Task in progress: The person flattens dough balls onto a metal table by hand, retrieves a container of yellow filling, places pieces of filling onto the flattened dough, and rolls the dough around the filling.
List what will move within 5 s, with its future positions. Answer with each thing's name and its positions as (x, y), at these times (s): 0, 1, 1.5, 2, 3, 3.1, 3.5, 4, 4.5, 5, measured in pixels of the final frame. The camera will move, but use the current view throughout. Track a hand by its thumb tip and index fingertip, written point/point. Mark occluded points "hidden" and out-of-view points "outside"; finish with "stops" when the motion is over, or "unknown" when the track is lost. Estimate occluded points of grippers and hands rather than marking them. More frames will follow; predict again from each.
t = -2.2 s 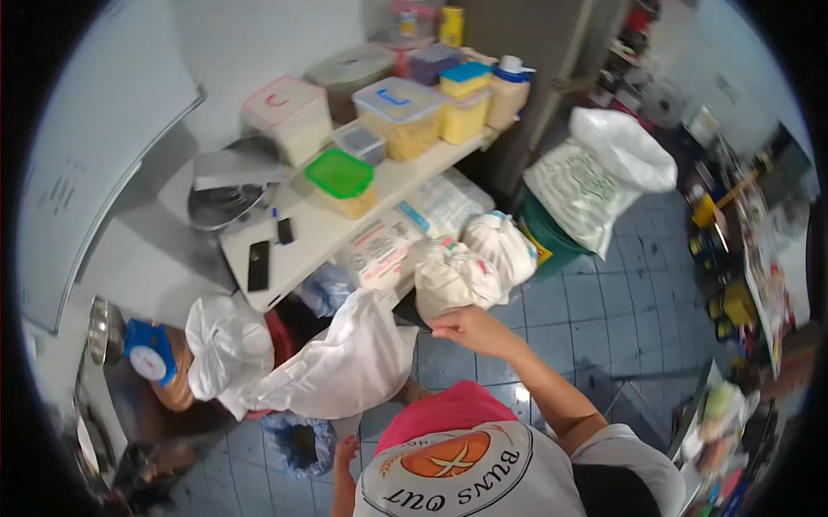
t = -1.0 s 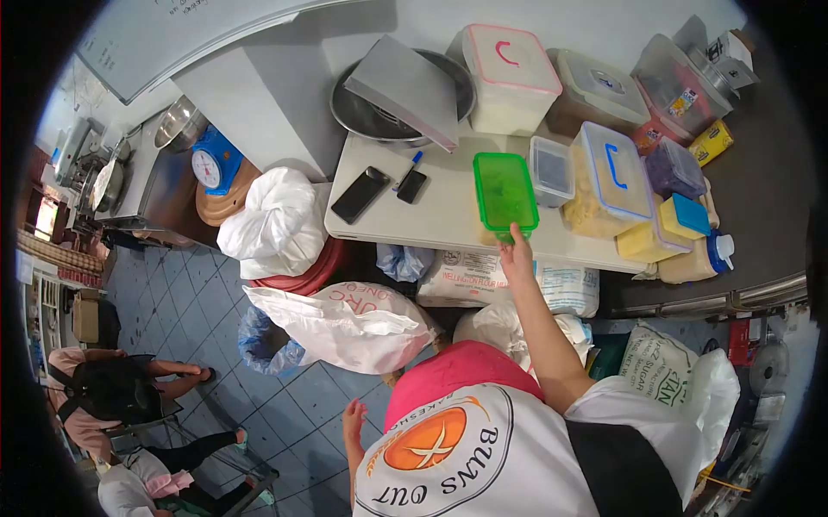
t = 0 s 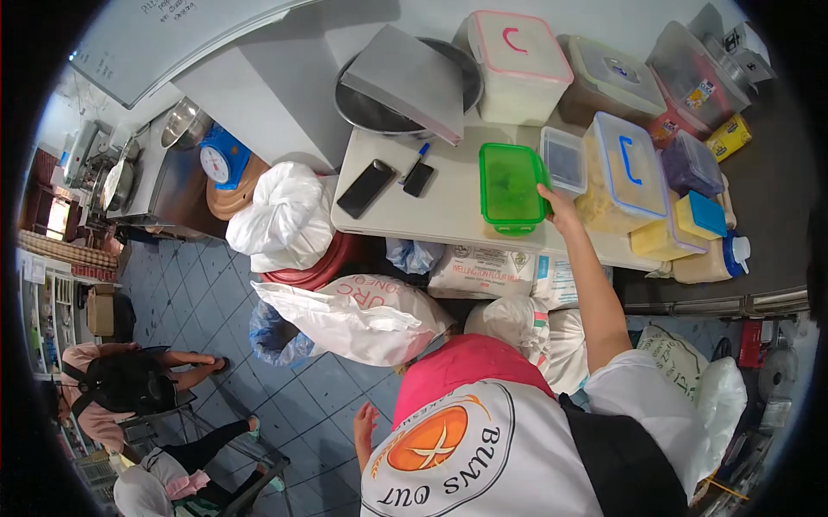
green plastic lid: (514, 186) (510, 190) (514, 184) (512, 185) (593, 138) (620, 132) (645, 164) stops
clear tub of yellow filling: (512, 227) (494, 220) (494, 220) (494, 220) (494, 220) (494, 220) (494, 220) (499, 199) (495, 231) (302, 402)
left hand: (366, 408)/(364, 403) (388, 430)/(381, 422) (382, 416)/(375, 409) (389, 431)/(385, 426) (377, 398)/(376, 393) (378, 401)/(376, 394) (374, 395)/(373, 391) (381, 405)/(378, 400) (388, 428)/(385, 424) (333, 452)/(332, 447)
right hand: (538, 184)/(535, 194) (495, 122)/(503, 130) (454, 213)/(477, 201) (454, 209)/(459, 196) (641, 152)/(644, 139) (661, 162)/(662, 152) (675, 190)/(686, 189) (529, 204)/(531, 207) (537, 210)/(544, 211) (382, 351)/(398, 352)

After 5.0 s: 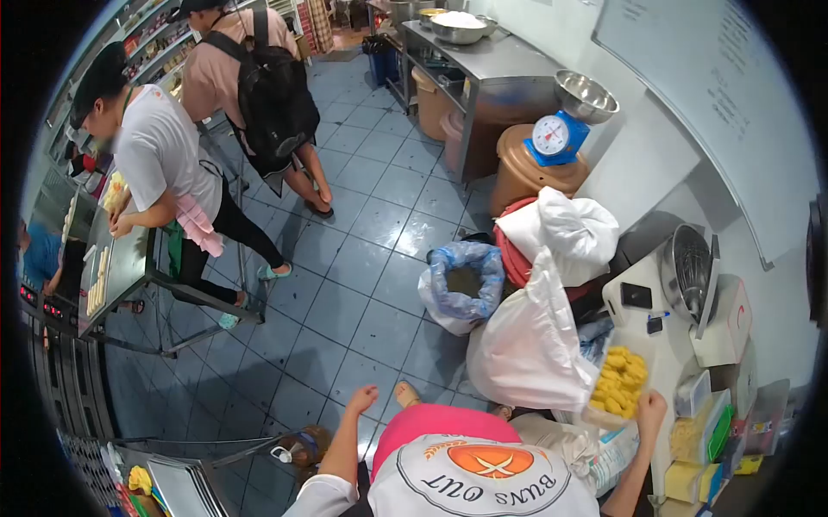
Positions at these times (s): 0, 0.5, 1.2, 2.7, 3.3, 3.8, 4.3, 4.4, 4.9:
clear tub of yellow filling: (617, 383) (435, 279) (383, 114) (347, 36) (308, 40) (249, 44) (204, 57) (200, 62) (185, 77)
left hand: (374, 393)/(373, 388) (307, 414)/(308, 411) (295, 246)/(296, 248) (308, 108)/(306, 112) (276, 111)/(276, 113) (255, 89)/(257, 92) (193, 70)/(196, 73) stops
right hand: (645, 397)/(646, 404) (478, 281)/(483, 287) (406, 117)/(412, 122) (357, 32)/(361, 32) (315, 35)/(318, 35) (253, 37)/(255, 36) (207, 49)/(210, 47) (203, 55)/(205, 53) (186, 70)/(188, 68)

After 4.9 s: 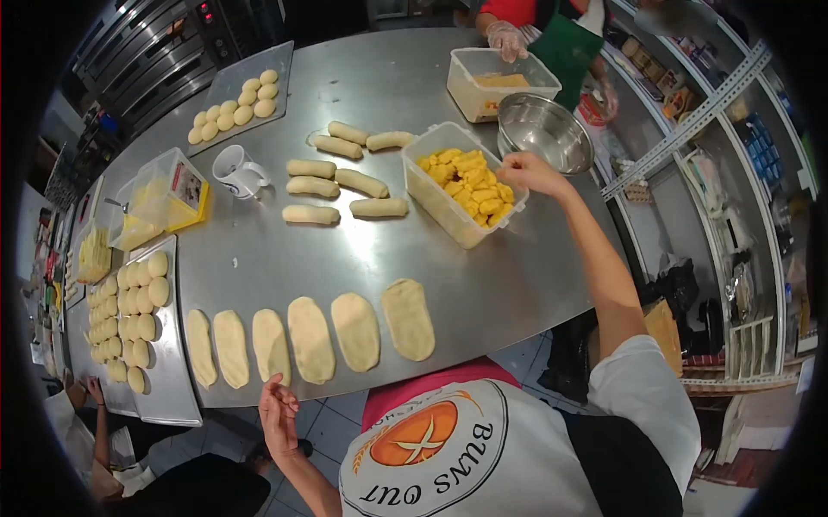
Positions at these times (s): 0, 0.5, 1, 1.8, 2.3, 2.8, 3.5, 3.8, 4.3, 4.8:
yellow filling piece: hidden hidden hidden hidden (382, 255) (346, 289) (336, 302) (342, 300) (305, 332) hidden
yellow filling piece: hidden hidden hidden hidden (368, 245) (340, 280) (396, 271) (393, 273) (385, 277) (385, 277)
left hand: (269, 397)/(277, 375) (297, 393)/(296, 374) (307, 383)/(308, 365) (294, 374)/(297, 356) (340, 306)/(361, 287) (337, 293)/(338, 280) (326, 307)/(322, 289) (334, 309)/(320, 281) (274, 318)/(297, 280) (276, 320)/(306, 276)
right hand: (499, 174)/(513, 179) (488, 202)/(489, 187) (488, 210)/(479, 186) (490, 209)/(481, 186) (384, 269)/(362, 234) (348, 287)/(341, 267) (407, 279)/(399, 264) (360, 284)/(356, 266) (320, 345)/(302, 323) (296, 382)/(239, 328)

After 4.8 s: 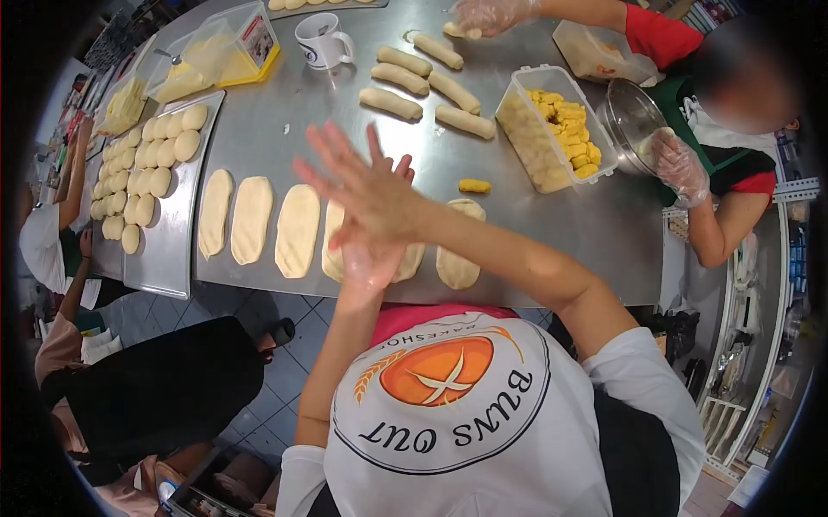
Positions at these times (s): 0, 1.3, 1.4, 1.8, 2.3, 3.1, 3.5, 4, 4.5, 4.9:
yellow filling piece: (474, 186) (467, 186) (466, 186) (425, 231) (456, 217) (461, 272) stops
left hand: (333, 190)/(379, 156) (279, 218)/(308, 185) (292, 210)/(320, 179) (395, 183)/(438, 167) (402, 187)/(459, 173) (322, 176)/(360, 156) (319, 196)/(350, 170) (294, 216)/(324, 186) stops
right hand: (327, 269)/(286, 185) (461, 190)/(462, 175) (470, 193)/(468, 178) (428, 214)/(426, 171) (429, 184)/(436, 128) (509, 227)/(509, 208) (590, 115)/(586, 103) (570, 142)/(564, 101) (571, 143)/(565, 103) (575, 141)/(576, 103)

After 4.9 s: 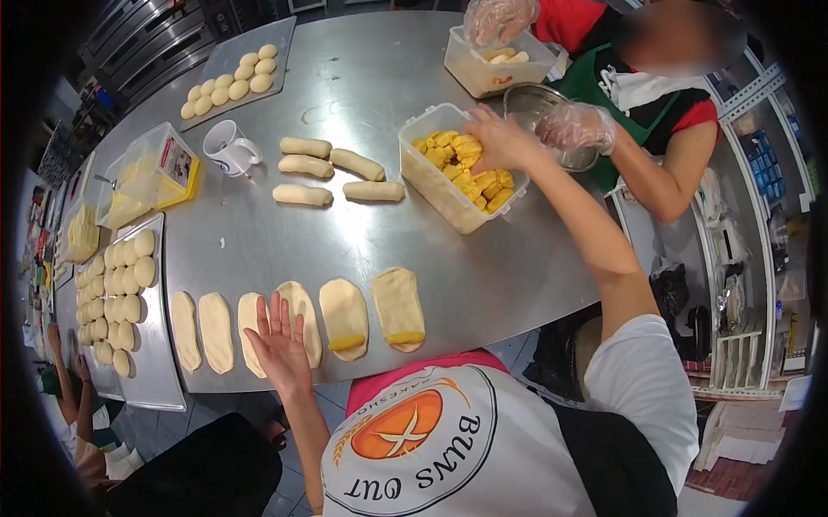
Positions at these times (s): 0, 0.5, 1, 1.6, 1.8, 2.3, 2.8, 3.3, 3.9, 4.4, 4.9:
yellow filling piece: hidden hidden hidden hidden hidden (477, 156) (479, 141) (455, 148) (444, 146) (440, 151) (438, 151)
right hand: (479, 174)/(470, 135) (500, 180)/(499, 158) (496, 189)/(494, 160) (487, 161)/(488, 142) (481, 169)/(480, 154) (484, 170)/(480, 150) (485, 143)/(479, 136) (462, 149)/(453, 141) (454, 153)/(454, 125) (456, 148)/(451, 130) (450, 151)/(442, 143)

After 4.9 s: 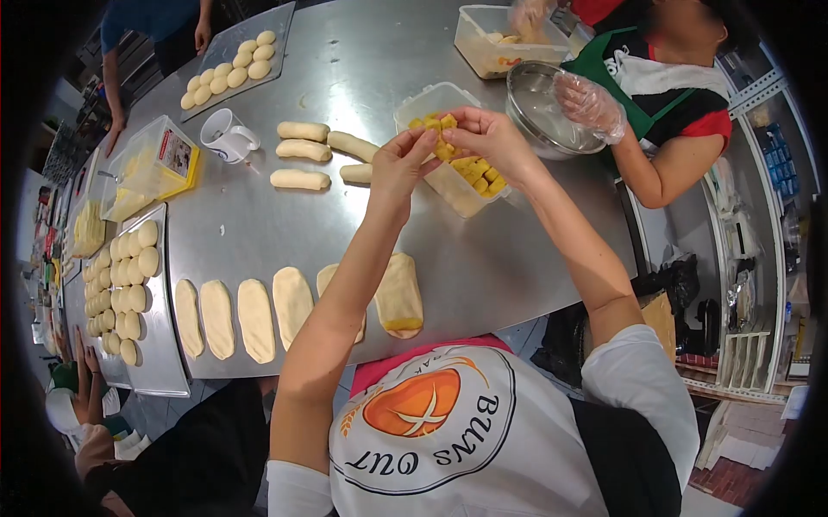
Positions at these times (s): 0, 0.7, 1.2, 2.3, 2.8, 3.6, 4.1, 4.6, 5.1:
yellow filling piece: (432, 132) (396, 153) (386, 182) (290, 299) (300, 334) stops
yellow filling piece: hidden hidden hidden hidden hidden hidden (350, 246) (317, 280) (294, 305)
left hand: (431, 130)/(435, 130) (358, 121)/(400, 130) (366, 134)/(392, 124) (234, 297)/(244, 257) (185, 357)/(185, 324) (222, 306)/(231, 274) (286, 243)/(317, 201) (282, 280)/(311, 236) (258, 297)/(272, 278)
right hand: (445, 131)/(437, 123) (459, 146)/(461, 125) (419, 136)/(422, 87) (255, 287)/(243, 269) (293, 354)/(290, 342) (460, 150)/(457, 134) (367, 259)/(361, 232) (287, 350)/(231, 305) (245, 285)/(218, 257)

